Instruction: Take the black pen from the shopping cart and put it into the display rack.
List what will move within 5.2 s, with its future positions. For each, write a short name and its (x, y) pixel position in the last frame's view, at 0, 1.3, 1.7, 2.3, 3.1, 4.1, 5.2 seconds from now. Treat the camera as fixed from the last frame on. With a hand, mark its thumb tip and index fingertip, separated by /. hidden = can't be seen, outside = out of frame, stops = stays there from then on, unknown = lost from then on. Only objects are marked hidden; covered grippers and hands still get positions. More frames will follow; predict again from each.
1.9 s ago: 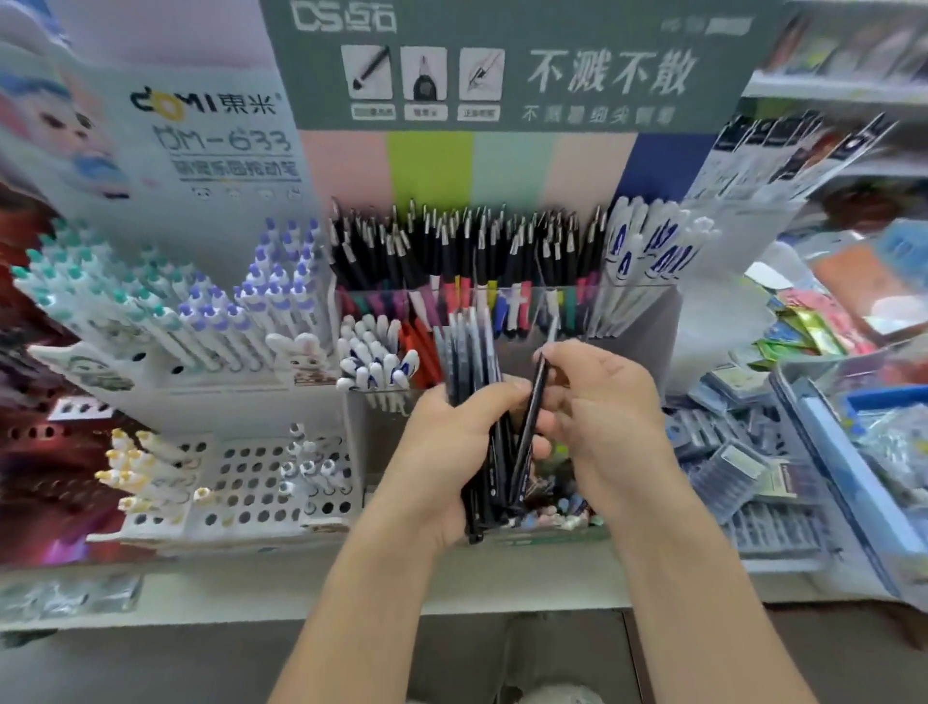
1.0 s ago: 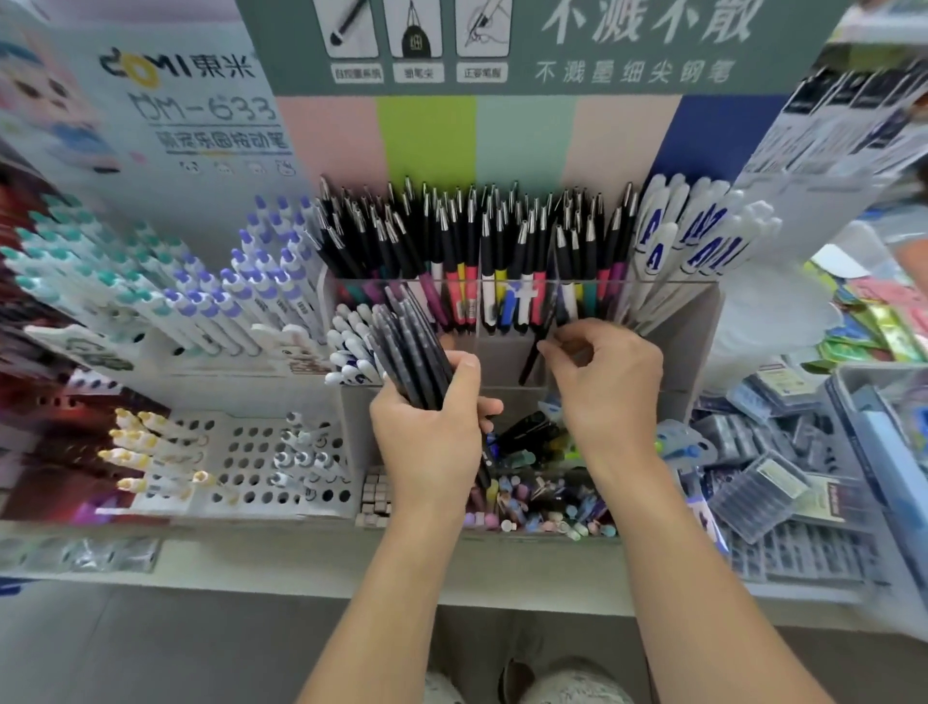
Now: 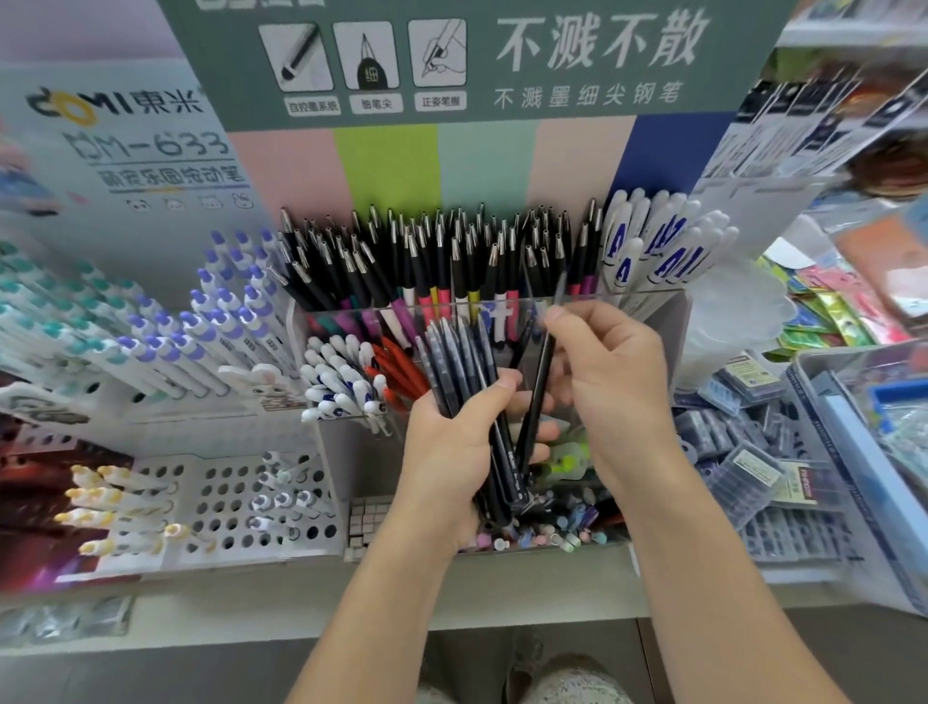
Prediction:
bunch of black pens: (476, 414) (446, 424) (447, 422) (445, 432) (426, 422) (435, 424) (422, 411)
black pen: hidden (472, 406) (537, 358) (514, 365) hidden hidden hidden
black pen: hidden hidden hidden hidden hidden (465, 417) (495, 373)
left hand: (512, 378)/(518, 377) (481, 391)/(486, 395) (479, 384)/(485, 388) (472, 383)/(489, 389) (454, 375)/(459, 391) (479, 384)/(484, 393) (445, 363)/(455, 377)
right hand: (548, 312)/(543, 331) (511, 337)/(512, 361) (554, 309)/(544, 316) (516, 355)/(523, 356) (600, 299)/(589, 309) (506, 351)/(500, 374) (505, 344)/(506, 362)

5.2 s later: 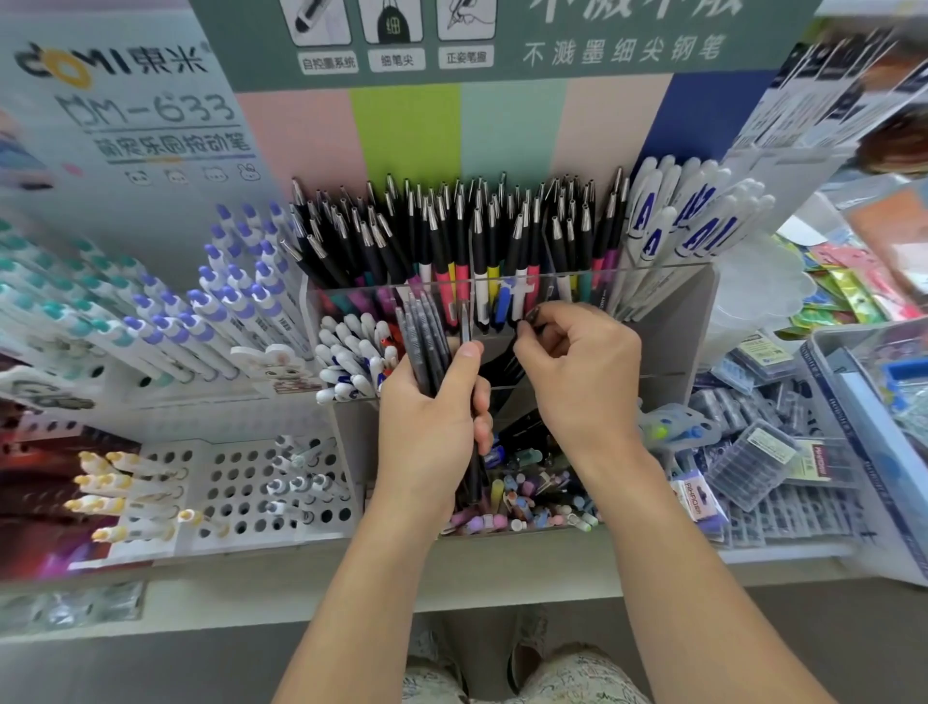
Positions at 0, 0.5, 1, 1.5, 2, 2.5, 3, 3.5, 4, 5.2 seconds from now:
bunch of black pens: (442, 392) (450, 400) (441, 404) (453, 402) (471, 402) (433, 397) (436, 398) (457, 399) (451, 395) (448, 405)
black pen: hidden (481, 393) (589, 311) (526, 346) hidden hidden hidden hidden hidden hidden
black pen: hidden hidden hidden hidden (492, 391) (587, 294) (511, 350) hidden hidden hidden
black pen: hidden hidden hidden hidden hidden hidden hidden (477, 392) (573, 312) hidden
left hand: (466, 342)/(475, 356) (489, 352)/(494, 357) (466, 346)/(482, 369) (457, 336)/(472, 364) (518, 358)/(520, 355) (455, 331)/(472, 365) (446, 337)/(472, 355) (477, 340)/(489, 338) (468, 331)/(479, 349) (467, 341)/(482, 353)
right hand: (525, 323)/(526, 341) (533, 305)/(547, 305) (665, 252)/(654, 264) (542, 331)/(552, 314) (493, 339)/(491, 359) (623, 257)/(619, 263) (513, 335)/(520, 351) (512, 311)/(515, 329) (621, 252)/(604, 267) (535, 306)/(541, 302)

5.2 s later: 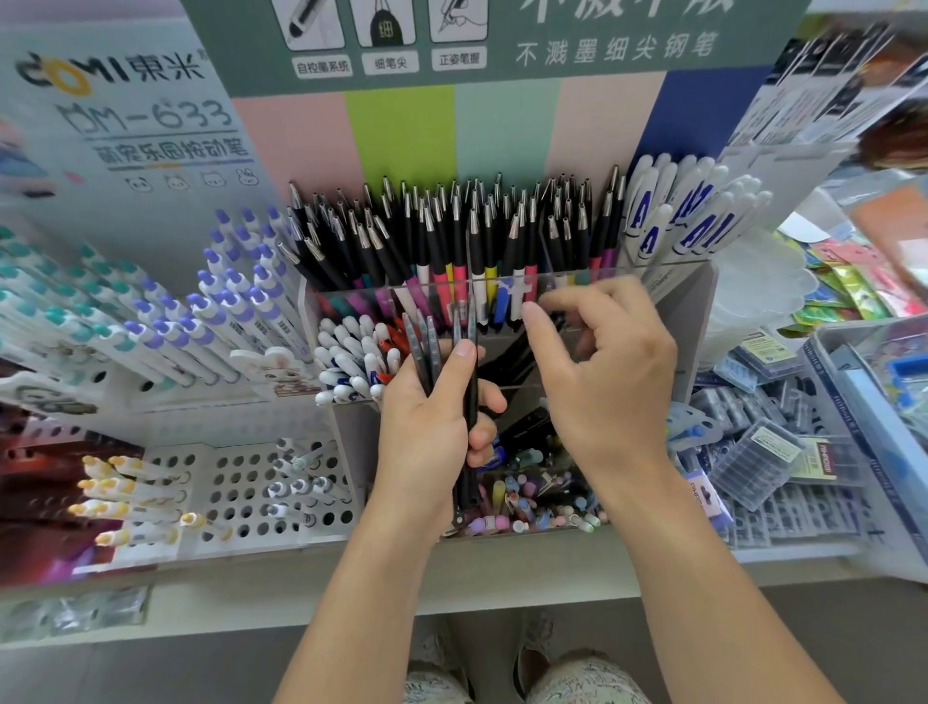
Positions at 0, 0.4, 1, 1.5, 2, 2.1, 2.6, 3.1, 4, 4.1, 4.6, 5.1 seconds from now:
bunch of black pens: (447, 406) (452, 404) (431, 393) (443, 407) (465, 403) (460, 402) (440, 406) (450, 404) (437, 380) (446, 379) (459, 383) (495, 388)
black pen: (471, 399) (525, 369) (506, 354) hidden hidden hidden hidden hidden hidden hidden hidden hidden
black pen: hidden hidden hidden (468, 404) (504, 392) (505, 396) (517, 347) hidden hidden hidden hidden hidden
black pen: hidden hidden hidden hidden hidden hidden hidden (463, 404) (503, 341) hidden hidden hidden
left hand: (465, 342)/(480, 354) (478, 339)/(502, 352) (444, 353)/(457, 347) (468, 346)/(481, 329) (511, 346)/(520, 357) (499, 341)/(523, 363) (431, 341)/(465, 375) (459, 347)/(481, 352) (451, 343)/(457, 357) (460, 340)/(476, 359) (471, 352)/(490, 362) (521, 361)/(545, 385)
right hand: (532, 306)/(538, 302) (540, 297)/(527, 309) (514, 331)/(521, 294) (518, 341)/(517, 304) (500, 321)/(494, 342) (512, 316)/(500, 339) (525, 331)/(532, 291) (528, 326)/(526, 293) (519, 337)/(525, 309) (516, 342)/(519, 314) (534, 320)/(543, 285) (513, 339)/(499, 338)

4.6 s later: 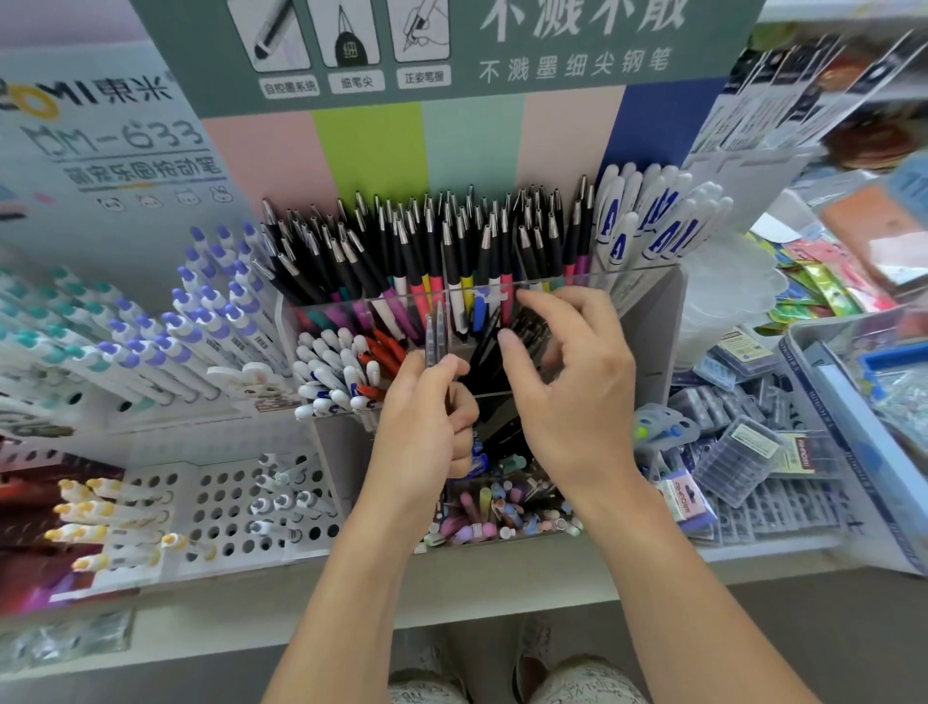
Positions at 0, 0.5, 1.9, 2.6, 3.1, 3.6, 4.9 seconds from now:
bunch of black pens: (438, 392) (472, 396) hidden hidden hidden hidden hidden
black pen: hidden (467, 396) (507, 362) hidden hidden hidden hidden
left hand: (449, 360)/(468, 370) (497, 368)/(522, 391) (502, 375)/(521, 352) (426, 361)/(456, 349) (450, 368)/(478, 349) (804, 492)/(838, 519) outside
right hand: (509, 327)/(517, 293) (488, 347)/(475, 346) (515, 329)/(503, 342) (498, 354)/(500, 316) (512, 353)/(540, 290) outside outside

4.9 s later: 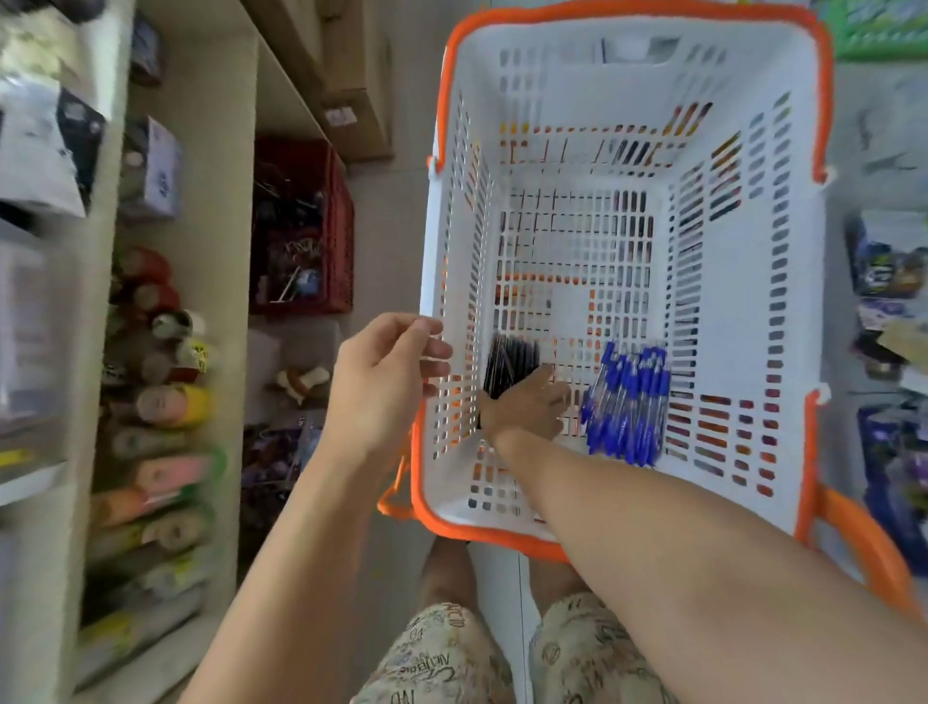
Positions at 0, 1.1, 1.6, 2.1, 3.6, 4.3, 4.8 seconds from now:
bunch of black pens: (509, 375) (501, 365) outside hidden hidden hidden hidden
left hand: (417, 328)/(444, 331) (365, 366)/(369, 362) outside unknown
right hand: (480, 391)/(551, 370) (466, 388)/(461, 380) outside unknown

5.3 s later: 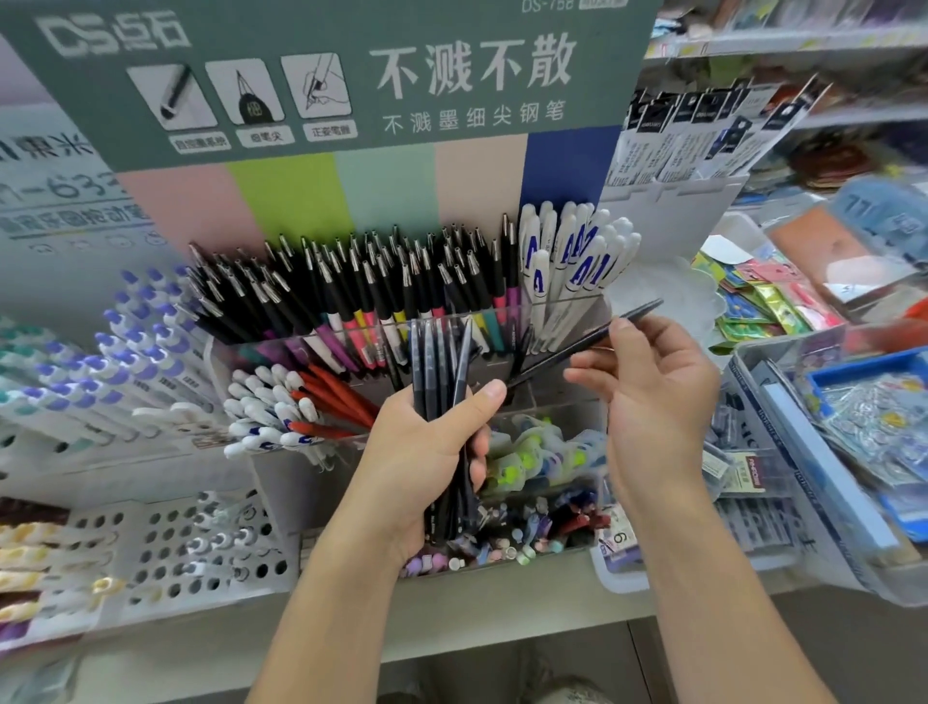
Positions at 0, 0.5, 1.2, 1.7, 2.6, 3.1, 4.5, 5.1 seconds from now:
bunch of black pens: (442, 425) (427, 436) (450, 449) (428, 447) (432, 448) (417, 442) (410, 439) (435, 451)
black pen: (583, 344) (520, 369) hidden hidden hidden hidden hidden hidden
black pen: hidden (440, 421) (478, 436) (523, 405) hidden hidden hidden hidden
black pen: hidden hidden hidden hidden (463, 443) (576, 353) hidden hidden
black pen: hidden hidden hidden hidden hidden hidden (575, 353) (515, 375)
left hand: (502, 384)/(481, 416) (489, 402)/(450, 437) (508, 416)/(492, 443) (459, 390)/(459, 415) (495, 409)/(470, 429) (456, 386)/(459, 411) (444, 383)/(450, 404) (456, 392)/(458, 414)
right hand: (615, 323)/(609, 330) (524, 360)/(527, 354) (474, 395)/(482, 424) (557, 344)/(556, 353) (527, 344)/(521, 382) (601, 324)/(583, 317) (628, 313)/(615, 331) (528, 354)/(528, 362)

